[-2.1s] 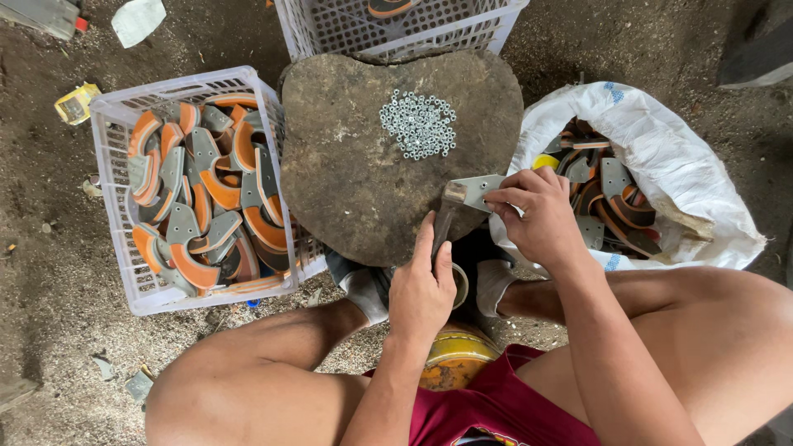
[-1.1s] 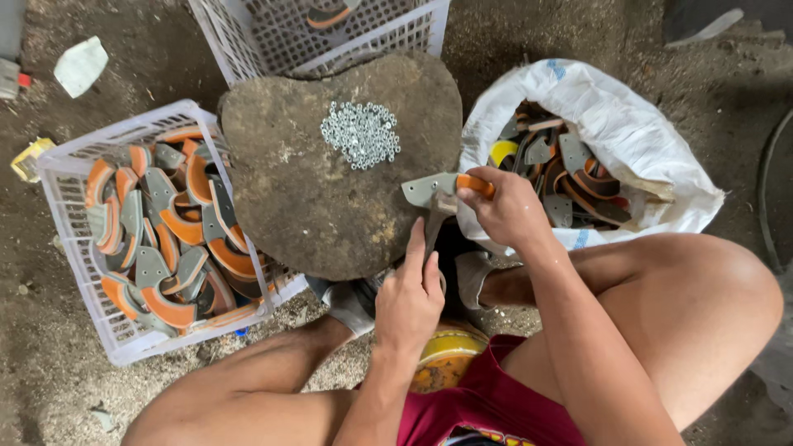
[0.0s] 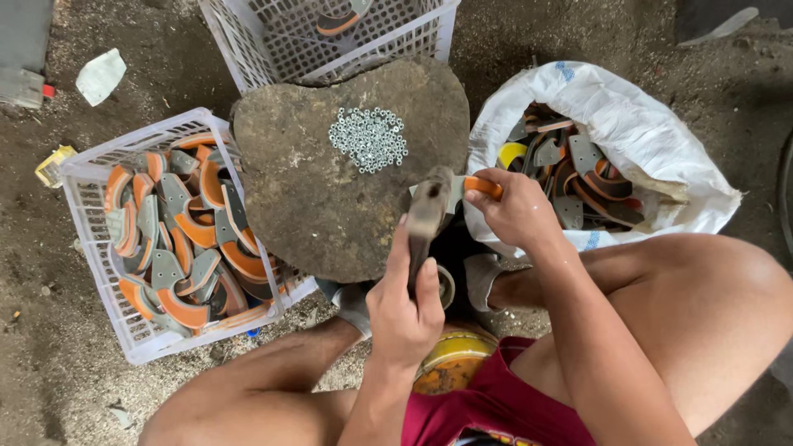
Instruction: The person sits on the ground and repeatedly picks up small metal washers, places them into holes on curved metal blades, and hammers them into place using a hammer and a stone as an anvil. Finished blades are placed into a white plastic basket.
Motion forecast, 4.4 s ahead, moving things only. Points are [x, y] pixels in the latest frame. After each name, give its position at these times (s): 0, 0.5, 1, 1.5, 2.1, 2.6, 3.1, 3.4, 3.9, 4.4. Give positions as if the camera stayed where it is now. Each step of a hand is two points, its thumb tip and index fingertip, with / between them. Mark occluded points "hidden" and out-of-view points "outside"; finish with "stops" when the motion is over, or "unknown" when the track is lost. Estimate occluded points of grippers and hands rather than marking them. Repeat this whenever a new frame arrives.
hammer: [424, 223] [440, 222] [430, 232] [431, 232] [430, 232] [431, 232] [430, 231] [429, 228] [410, 218] [412, 214]
curved grey and orange blade: [463, 186] [459, 183] [447, 191] [435, 194] [418, 197] [418, 197] [427, 195] [459, 186] [466, 189] [466, 191]
left hand: [424, 265]/[401, 226] [439, 258]/[419, 219] [434, 269]/[408, 231] [433, 272]/[408, 233] [434, 270]/[407, 232] [434, 270]/[409, 232] [434, 270]/[409, 232] [432, 265]/[408, 227] [407, 253]/[378, 215] [412, 243]/[393, 204]
right hand: [467, 191]/[477, 174] [469, 195]/[476, 177] [440, 154]/[441, 143] [408, 149]/[412, 142] [422, 194]/[415, 186] [425, 194]/[419, 188] [428, 184]/[422, 172] [466, 196]/[481, 187] stops

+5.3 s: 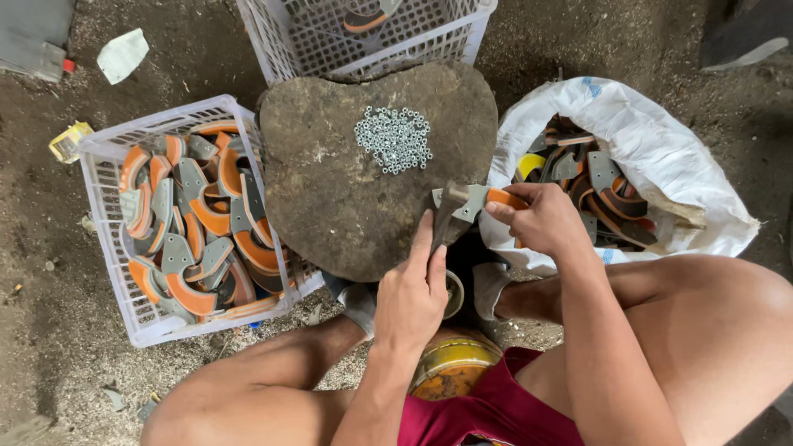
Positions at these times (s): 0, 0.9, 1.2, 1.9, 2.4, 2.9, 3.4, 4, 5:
hammer: [446, 216] [432, 244] [436, 220] [389, 225] [390, 233] [390, 233] [425, 221] [448, 216] [376, 258]
curved grey and orange blade: [486, 198] [485, 196] [483, 198] [491, 204] [527, 242] [515, 216] [502, 204] [498, 202] [310, 48]
left hand: [442, 252]/[428, 210] [435, 268]/[408, 227] [435, 267]/[410, 228] [397, 253]/[382, 225] [398, 261]/[388, 237] [400, 260]/[391, 241] [426, 258]/[405, 217] [446, 254]/[427, 212] [389, 289]/[378, 268]
right hand: [487, 203]/[503, 195] [489, 203]/[502, 199] [487, 205]/[503, 198] [496, 218]/[505, 205] [539, 234]/[546, 247] [530, 216]/[539, 213] [502, 206]/[509, 214] [498, 203]/[507, 207] [565, 103]/[582, 117]

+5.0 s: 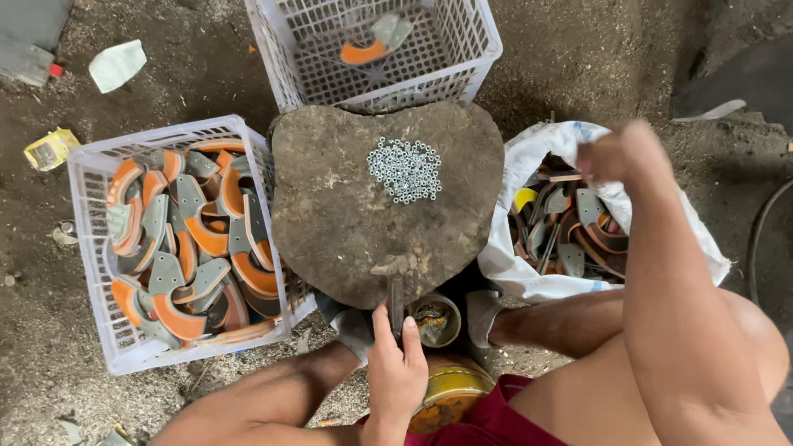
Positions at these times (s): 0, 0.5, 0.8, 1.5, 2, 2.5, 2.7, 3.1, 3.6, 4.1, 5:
hammer: [395, 287] [408, 294] [411, 298] [451, 264] [462, 255] stops
curved grey and brown-orange blade: hidden [568, 208] [718, 213] [490, 232] [496, 230] [489, 229] [491, 228] [498, 235] [482, 237] [488, 237] [487, 232]
left hand: [410, 319]/[396, 297] [418, 324]/[404, 302] [426, 329]/[411, 307] [453, 300]/[432, 268] [462, 289]/[443, 252] [461, 288]/[441, 252] [461, 287]/[441, 253] [460, 288]/[440, 253] [463, 289]/[441, 254] stops
right hand: [569, 142]/[586, 155] [576, 218]/[585, 226] [776, 210]/[769, 190] [491, 225]/[497, 216] [486, 253]/[488, 237] [481, 257]/[484, 242] [484, 253]/[483, 246] [507, 263]/[518, 257] [443, 194]/[446, 177] [454, 195]/[459, 186] [493, 234]/[492, 225]

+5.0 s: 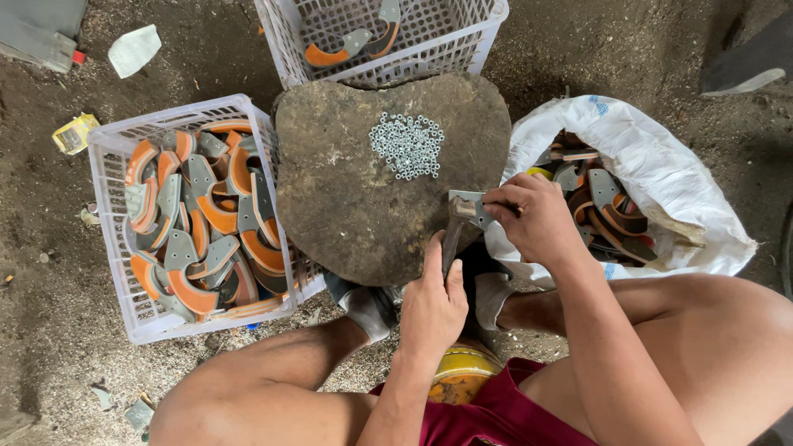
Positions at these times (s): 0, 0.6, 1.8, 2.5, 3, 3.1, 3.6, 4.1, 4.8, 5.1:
hammer: [455, 228] [456, 229] [508, 237] [469, 205] [491, 217] [479, 220] [452, 233] [446, 234] stops
curved grey and brown-orange blade: [483, 208] [482, 208] [480, 201] [500, 194] [505, 202] [497, 201] [494, 205] [469, 218] [471, 215] [472, 205]
left hand: [458, 264]/[441, 231] [459, 264]/[442, 231] [489, 274]/[473, 228] [469, 239]/[455, 201] [485, 257]/[471, 214] [475, 253]/[459, 212] [450, 264]/[431, 229] stops
right hand: [489, 210]/[489, 202] [489, 210]/[490, 203] [516, 204]/[516, 193] [513, 198]/[515, 192] [510, 202]/[514, 197] [508, 204]/[511, 200] [502, 204]/[512, 192] [437, 175]/[438, 164] [437, 172]/[436, 161] [478, 199]/[480, 190]

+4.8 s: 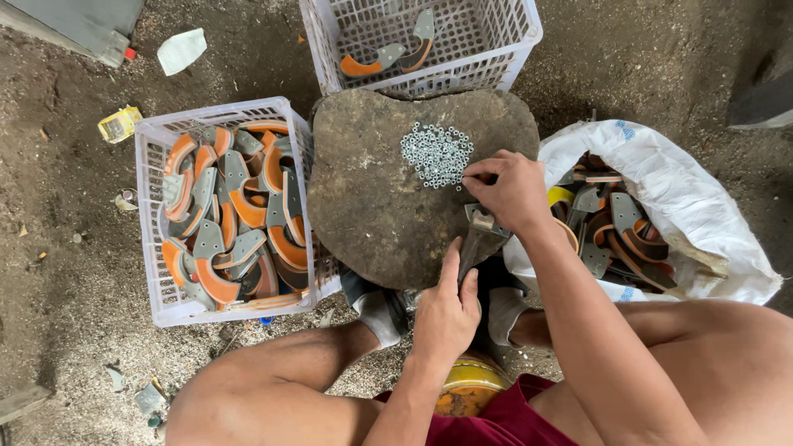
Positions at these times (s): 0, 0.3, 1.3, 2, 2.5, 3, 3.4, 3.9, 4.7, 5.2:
hammer: [476, 240] [475, 239] [476, 239] [519, 261] [513, 242] [492, 244] [486, 248] stops
curved grey and brown-orange blade: [501, 227] [503, 217] [518, 212] [518, 211] [519, 211] [520, 215] [502, 218] [481, 216] [480, 217] [517, 220]
left hand: [474, 274]/[456, 237] [474, 274]/[455, 238] [476, 274]/[458, 238] [507, 286]/[494, 239] [502, 277]/[490, 232] [486, 279]/[468, 240] [483, 283]/[464, 257] stops
right hand: [468, 182]/[468, 172] [508, 212]/[510, 203] [526, 223]/[530, 203] [529, 218]/[537, 209] [529, 219]/[537, 208] [527, 222]/[537, 216] [491, 184]/[493, 174] [467, 180]/[472, 175] [479, 214]/[477, 206] [527, 226]/[538, 229]

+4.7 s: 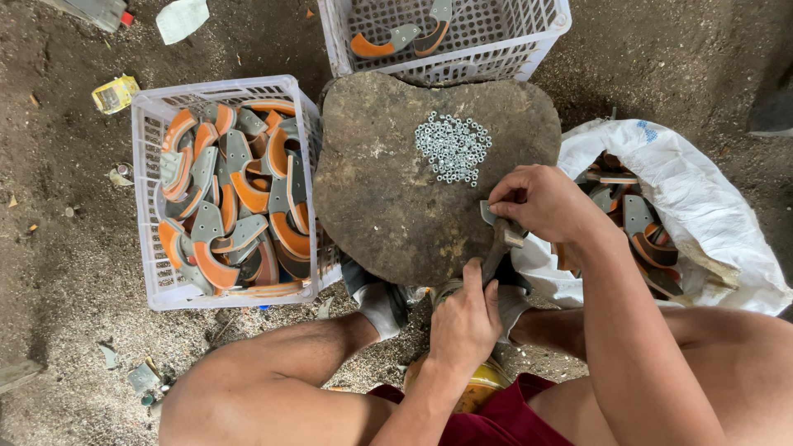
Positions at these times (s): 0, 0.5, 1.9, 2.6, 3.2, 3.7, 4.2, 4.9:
hammer: [501, 248] [498, 252] [482, 225] [494, 219] [510, 217] [505, 236] [466, 247] [464, 245]
curved grey and brown-orange blade: [496, 214] [535, 220] [547, 219] [548, 217] [548, 215] [549, 218] [567, 184] [405, 4]
left hand: [494, 283]/[475, 262] [494, 286]/[475, 262] [478, 262]/[460, 223] [492, 256]/[475, 218] [500, 269]/[482, 225] [500, 265]/[484, 221] [468, 276]/[454, 246] [465, 276]/[451, 253]
right hand: [495, 212]/[493, 203] [544, 226]/[553, 230] [543, 223]/[550, 226] [545, 223]/[552, 225] [543, 223]/[552, 226] [544, 224]/[551, 227] [579, 188]/[563, 196] [571, 223]/[593, 232]

